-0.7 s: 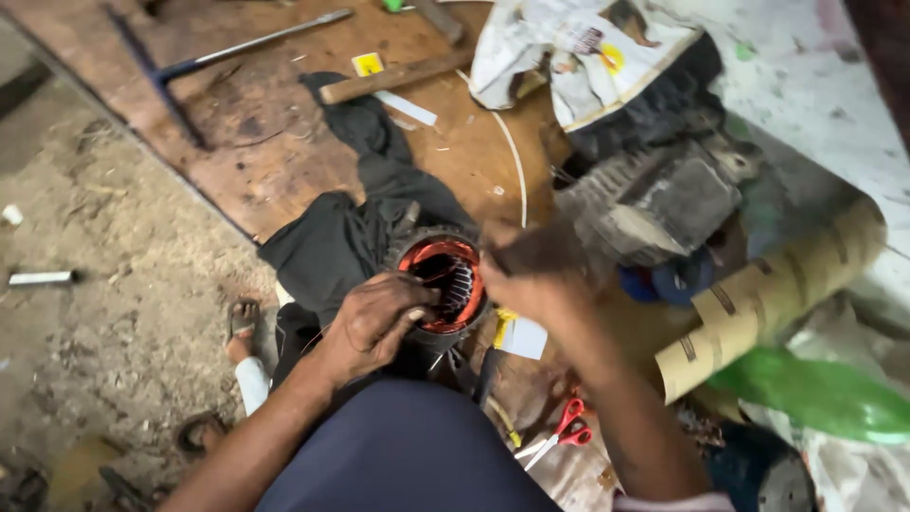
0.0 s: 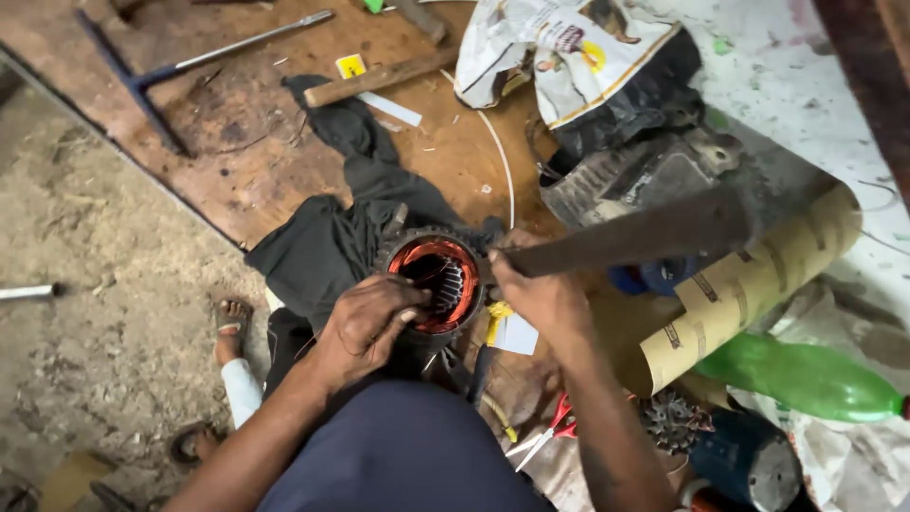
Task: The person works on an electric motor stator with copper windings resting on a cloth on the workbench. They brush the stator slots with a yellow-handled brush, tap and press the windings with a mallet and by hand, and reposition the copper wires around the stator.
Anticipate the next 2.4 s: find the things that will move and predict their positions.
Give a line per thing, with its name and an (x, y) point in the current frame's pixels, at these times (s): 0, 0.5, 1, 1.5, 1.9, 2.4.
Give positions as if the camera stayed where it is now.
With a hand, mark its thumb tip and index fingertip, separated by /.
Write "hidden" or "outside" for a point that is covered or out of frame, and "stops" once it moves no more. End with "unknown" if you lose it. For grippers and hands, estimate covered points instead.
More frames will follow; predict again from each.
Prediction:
long flat dark metal blade: (626, 238) (568, 290) (587, 360) (522, 287) (523, 256) (522, 254)
right hand: (490, 255)/(502, 252) (491, 285)/(506, 269) (493, 277)/(507, 276) (489, 276)/(486, 264) (483, 258)/(481, 250) (479, 259)/(482, 248)

